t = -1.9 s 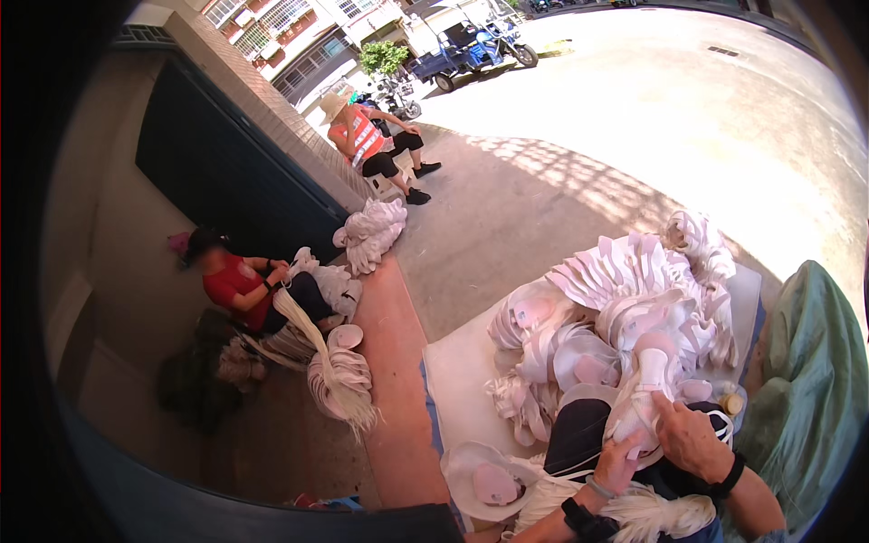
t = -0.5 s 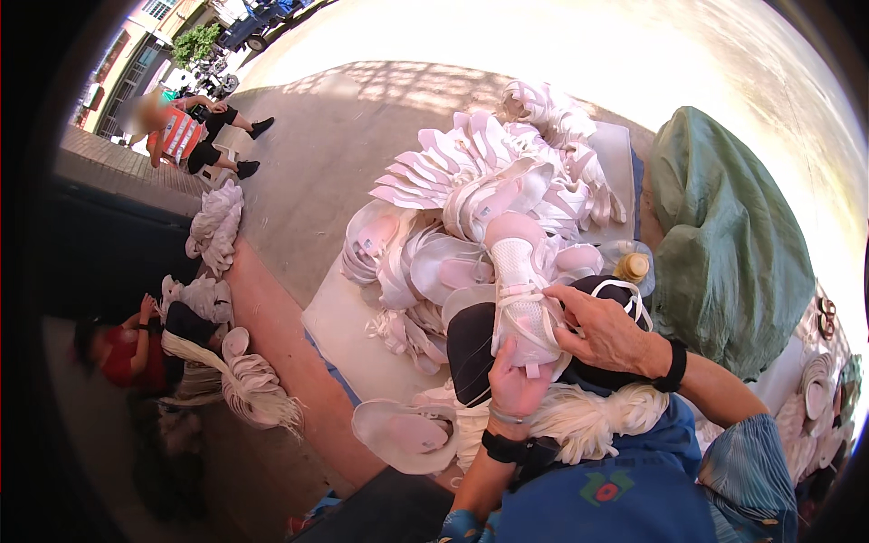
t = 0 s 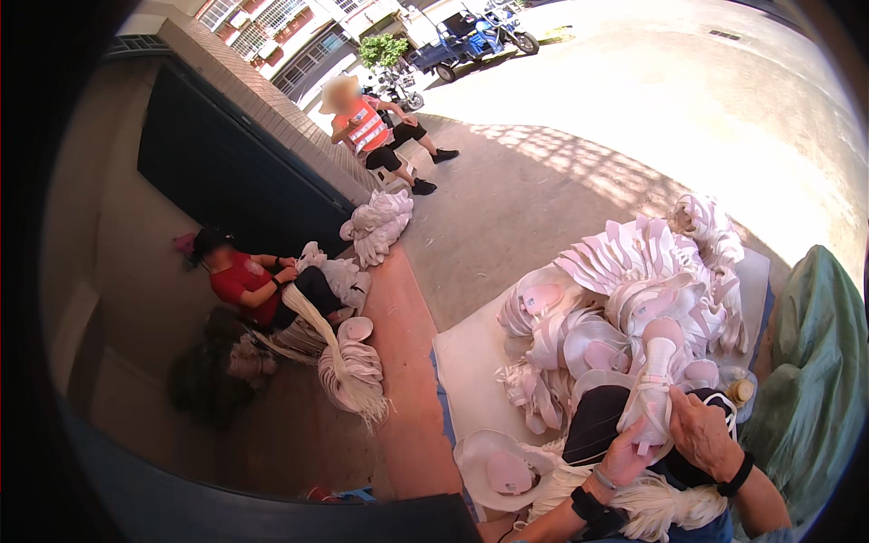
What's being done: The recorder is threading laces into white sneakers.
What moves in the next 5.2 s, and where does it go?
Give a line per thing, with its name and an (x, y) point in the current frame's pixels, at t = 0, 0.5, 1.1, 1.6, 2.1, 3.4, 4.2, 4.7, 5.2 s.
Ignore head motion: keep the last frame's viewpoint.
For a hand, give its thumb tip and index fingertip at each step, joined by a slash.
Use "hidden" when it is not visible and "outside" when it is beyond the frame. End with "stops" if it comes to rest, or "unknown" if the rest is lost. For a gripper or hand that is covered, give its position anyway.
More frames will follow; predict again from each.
white flat shoelace: (654, 388) (659, 383) (658, 384) (658, 382) (660, 384) (658, 416) (637, 427) (616, 420) (634, 420)
left hand: (640, 420)/(657, 408) (641, 418)/(655, 406) (631, 409)/(654, 399) (636, 405)/(657, 396) (644, 416)/(659, 404) (630, 436)/(654, 433) (623, 442)/(651, 456) (598, 425)/(635, 433) (615, 436)/(628, 459)
right hand: (679, 418)/(677, 392) (677, 428)/(683, 398) (681, 418)/(680, 393) (680, 420)/(681, 392) (678, 426)/(683, 396) (667, 472)/(666, 471) (609, 520)/(620, 506) (673, 439)/(680, 437) (665, 418)/(673, 399)

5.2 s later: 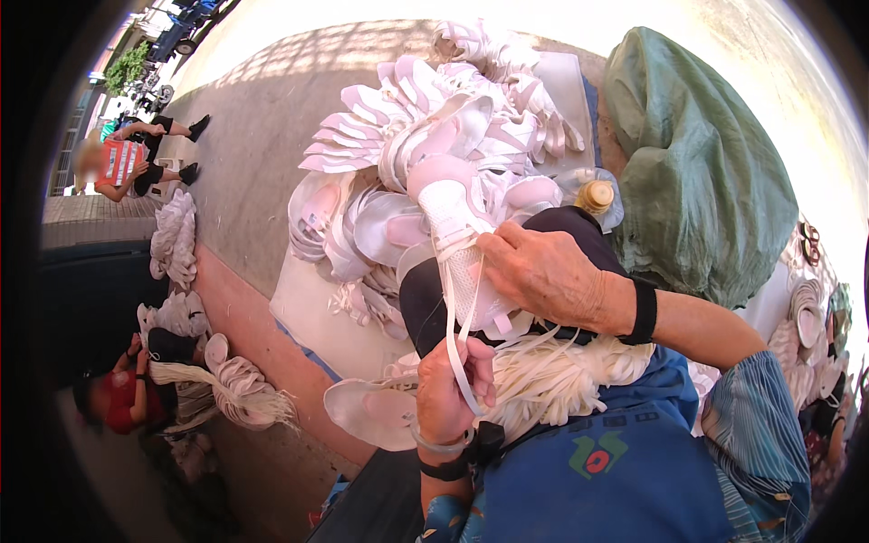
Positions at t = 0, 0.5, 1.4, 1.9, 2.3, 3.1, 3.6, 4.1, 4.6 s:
white and pink sneaker upper: (463, 244) (453, 252) (465, 247) (454, 257) (436, 264) (467, 248) (475, 246) (471, 245) (461, 239)
white flat shoelace: (458, 305) (446, 309) (487, 301) (490, 268) (466, 310) (458, 312) (461, 304) (459, 297) (456, 281)
left hand: (444, 340)/(483, 354) (416, 361)/(454, 394) (497, 379)/(538, 390) (562, 373)/(582, 367) (439, 330)/(469, 319) (431, 324)/(457, 303) (428, 316)/(462, 300) (438, 321)/(457, 307) (456, 331)/(459, 306)
right hand: (503, 277)/(499, 252) (502, 274)/(495, 253) (510, 280)/(504, 269) (514, 288)/(507, 305) (488, 370)/(483, 383) (482, 452)/(481, 436) (499, 446)/(504, 436) (517, 415)/(514, 403) (509, 332)/(468, 292)

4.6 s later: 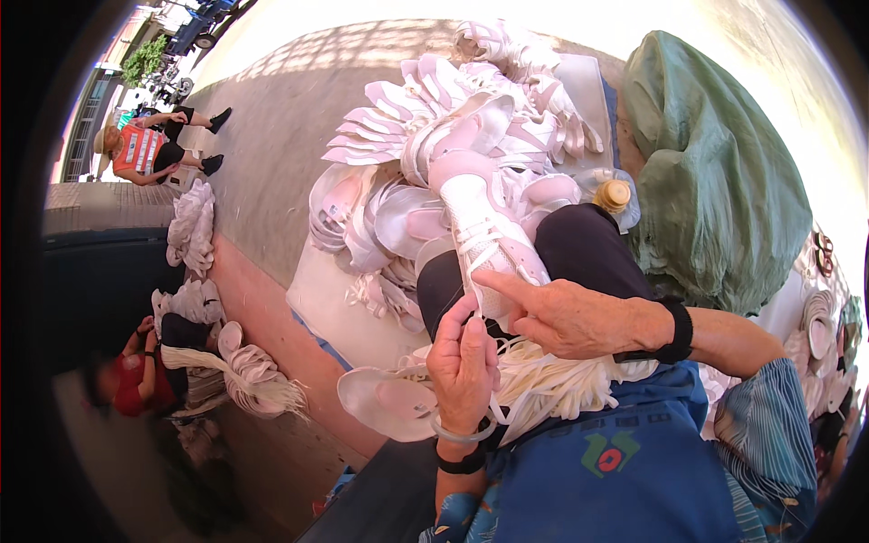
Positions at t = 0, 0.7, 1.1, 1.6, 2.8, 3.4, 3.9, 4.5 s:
white flat shoelace: (475, 271) (485, 253) (490, 246) (491, 250) (491, 248) (490, 249) (486, 249) (488, 242)
left hand: (473, 319)/(478, 296) (337, 370)/(362, 382) (232, 423)/(229, 415) (234, 435)/(241, 421) (477, 291)/(462, 291) (449, 286)/(445, 288) (438, 288)/(435, 283) (439, 281)/(433, 279)
right hand: (525, 323)/(486, 282) (592, 224)/(582, 235) (734, 138)/(724, 148) (722, 144)/(705, 150) (531, 294)/(539, 255) (540, 261)/(540, 238) (535, 249)/(540, 243) (544, 231)/(546, 224)

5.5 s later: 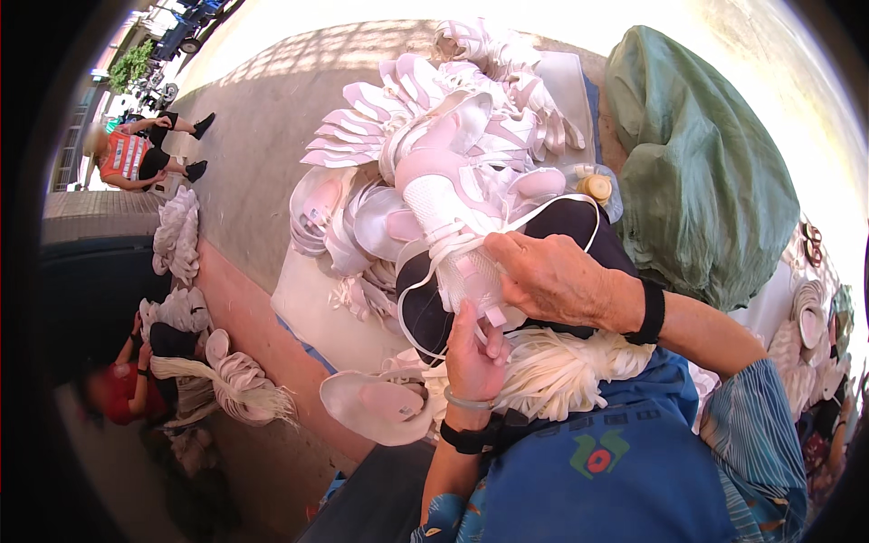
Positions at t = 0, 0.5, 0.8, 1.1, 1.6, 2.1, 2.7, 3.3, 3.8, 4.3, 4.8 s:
white and pink sneaker upper: (455, 238) (473, 241) (474, 234) (462, 224) (469, 230) (472, 233) (471, 235) (469, 232) (472, 234) (474, 231) (480, 230)
white flat shoelace: (456, 246) (470, 249) (474, 241) (462, 228) (471, 245) (480, 247) (474, 246) (468, 245) (468, 250) (459, 248) (476, 236)
left hand: (460, 302)/(483, 299) (474, 311)/(490, 309) (476, 291)/(493, 282) (468, 274)/(482, 266) (462, 288)/(493, 285) (358, 351)/(374, 340) (407, 299)/(411, 284) (436, 267)/(432, 258) (430, 278)/(427, 273) (431, 272)/(424, 265) (434, 276)/(432, 274)
right hand: (508, 282)/(510, 258) (522, 290)/(486, 247) (525, 288)/(478, 250) (505, 281)/(467, 238) (543, 269)/(522, 231) (603, 272)/(603, 255) (538, 236)/(537, 227) (505, 258)/(503, 238) (518, 244)/(524, 231) (492, 264)/(494, 250) (519, 230)/(535, 236)

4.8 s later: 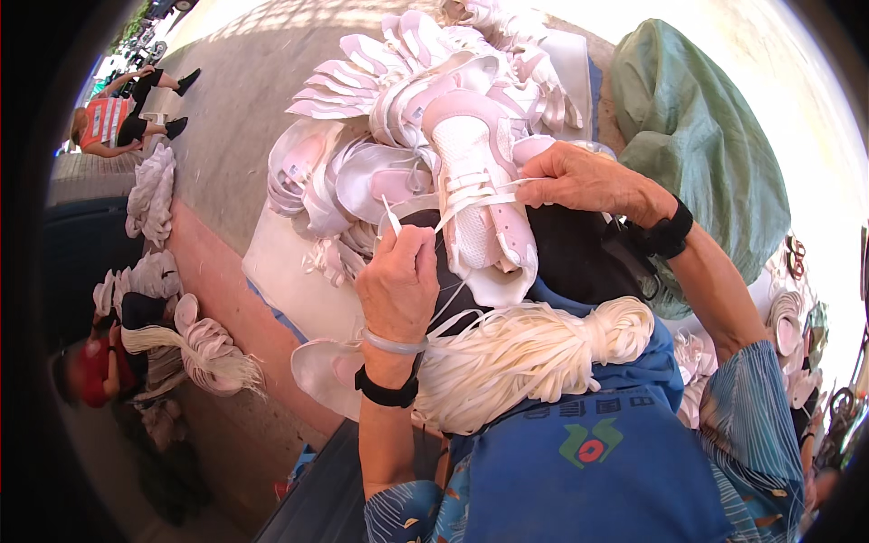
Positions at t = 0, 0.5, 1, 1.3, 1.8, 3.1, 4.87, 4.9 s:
white flat shoelace: (478, 198) (478, 203) (472, 202) (470, 213) (473, 211) (475, 212) (462, 210) (461, 212)
left hand: (427, 239)/(425, 237) (470, 296)/(458, 281) (482, 262)/(497, 262) (452, 274)/(482, 268) (457, 289)/(486, 293) (506, 257)/(509, 243) (456, 280)/(450, 279) (455, 280)/(450, 279)
right hand: (527, 197)/(540, 205) (542, 158)/(552, 161) (509, 246)/(525, 230) (513, 247)/(530, 246) (528, 215)/(532, 216) (520, 225)/(530, 220) (489, 283)/(481, 262) (488, 284)/(481, 265)

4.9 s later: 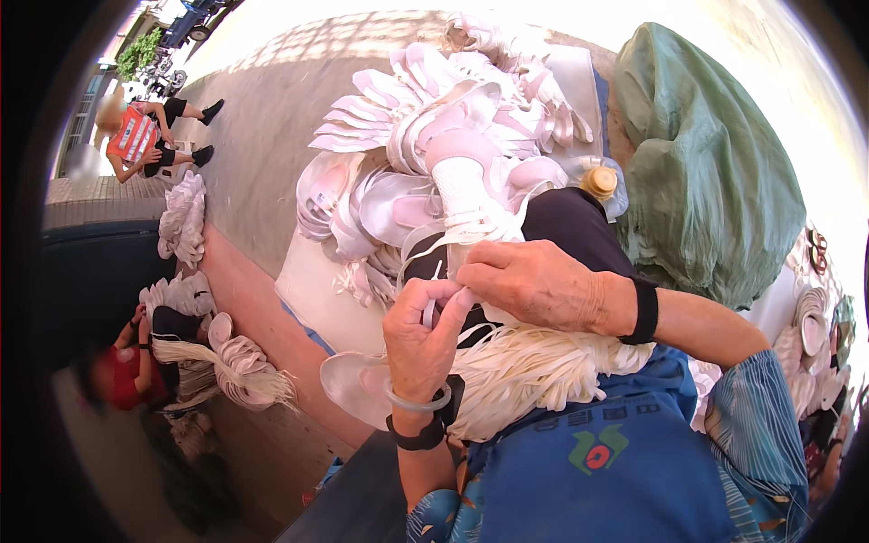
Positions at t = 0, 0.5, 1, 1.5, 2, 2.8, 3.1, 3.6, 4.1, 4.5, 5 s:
white and pink sneaker upper: (472, 217) (485, 220) (480, 222) (481, 215) (480, 215) (481, 216) (478, 216) (487, 221) (490, 219) (491, 227) (494, 225)
white flat shoelace: (463, 235) (472, 252) (459, 243) (466, 222) (466, 222) (458, 239) (457, 234) (478, 237) (466, 234) (496, 246) (581, 241)
left hand: (459, 296)/(456, 295) (442, 280)/(442, 274) (449, 264)/(451, 251) (449, 248)/(451, 242) (451, 240)/(448, 241) (447, 204)/(417, 185) (460, 198)/(455, 191) (472, 213)/(478, 221) (460, 197)/(462, 205) (462, 195)/(464, 198) (463, 186)/(467, 184)
right hand: (489, 298)/(480, 281) (502, 315)/(502, 306) (470, 273)/(488, 264) (476, 250)/(478, 245) (474, 248)/(474, 242) (473, 244)/(477, 243) (482, 239)/(496, 244) (503, 220)/(508, 223) (455, 241)/(468, 261) (550, 277)/(572, 305) (731, 228)/(738, 247)

